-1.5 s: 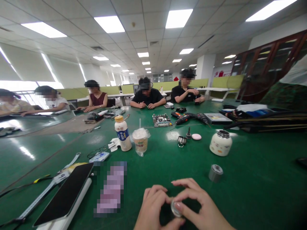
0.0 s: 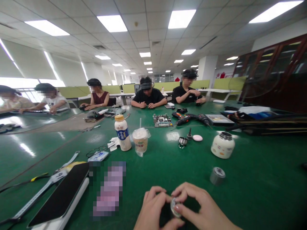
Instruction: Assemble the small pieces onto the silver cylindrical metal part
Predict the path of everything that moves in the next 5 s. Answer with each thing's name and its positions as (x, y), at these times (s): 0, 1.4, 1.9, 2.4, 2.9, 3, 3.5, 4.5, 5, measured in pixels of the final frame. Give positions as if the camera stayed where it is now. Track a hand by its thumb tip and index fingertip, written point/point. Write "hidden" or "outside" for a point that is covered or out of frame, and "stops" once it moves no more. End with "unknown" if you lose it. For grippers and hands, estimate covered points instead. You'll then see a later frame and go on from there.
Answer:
left hand: (180, 226)/(175, 206) (159, 191)/(165, 179) (160, 189)/(165, 185) (174, 206)/(181, 204) (177, 208)/(186, 197) (177, 210)/(185, 193) (158, 181)/(159, 176) (176, 205)/(181, 198) (172, 206)/(184, 199)
right hand: (175, 205)/(179, 207) (183, 225)/(169, 197) (185, 226)/(169, 198) (183, 225)/(171, 201) (183, 225)/(171, 202) (184, 226)/(171, 200) (183, 228)/(170, 202) (180, 227)/(171, 204) (180, 228)/(170, 201)

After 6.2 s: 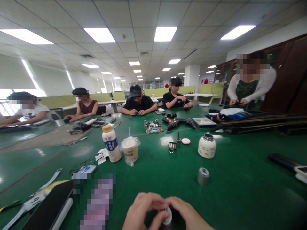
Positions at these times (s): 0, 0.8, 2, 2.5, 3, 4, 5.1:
left hand: (163, 213)/(165, 206) (149, 187)/(147, 180) (160, 216)/(169, 199) (147, 186)/(145, 187) (161, 206)/(162, 202) (144, 188)/(145, 183) (163, 214)/(161, 201)

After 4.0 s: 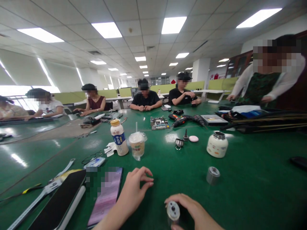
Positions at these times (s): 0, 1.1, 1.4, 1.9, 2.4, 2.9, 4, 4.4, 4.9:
left hand: (151, 182)/(152, 178) (171, 210)/(169, 197) (172, 205)/(170, 196) (155, 188)/(155, 180) (173, 210)/(174, 202) (171, 212)/(174, 199) (164, 192)/(162, 186) (168, 207)/(173, 200) (168, 208)/(172, 201)

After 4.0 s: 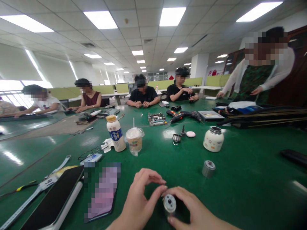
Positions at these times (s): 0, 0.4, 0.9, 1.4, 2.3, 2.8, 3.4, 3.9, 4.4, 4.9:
left hand: (161, 186)/(160, 180) (164, 200)/(169, 193) (165, 201)/(168, 193) (150, 175)/(149, 170) (165, 200)/(172, 194) (166, 195)/(165, 183) (158, 183)/(158, 178) (162, 206)/(170, 181) (155, 179)/(153, 173) (152, 178)/(153, 174)

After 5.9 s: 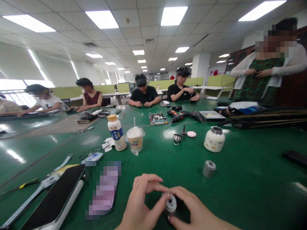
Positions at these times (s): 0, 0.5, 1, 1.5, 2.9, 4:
left hand: (164, 193)/(160, 181) (151, 177)/(148, 163) (169, 199)/(167, 183) (167, 197)/(165, 182) (166, 204)/(168, 184) (153, 182)/(153, 173)

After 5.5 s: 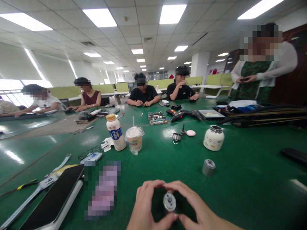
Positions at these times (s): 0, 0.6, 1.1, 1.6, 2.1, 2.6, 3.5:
left hand: (171, 212)/(165, 185) (172, 217)/(172, 197) (173, 217)/(173, 195) (172, 215)/(174, 196) (172, 214)/(175, 197) (173, 214)/(176, 198) (176, 216)/(175, 194)
right hand: (182, 216)/(167, 188) (176, 204)/(167, 192) (175, 181)/(172, 181) (176, 180)/(172, 174) (172, 194)/(172, 200) (172, 196)/(172, 203) (176, 180)/(178, 180)

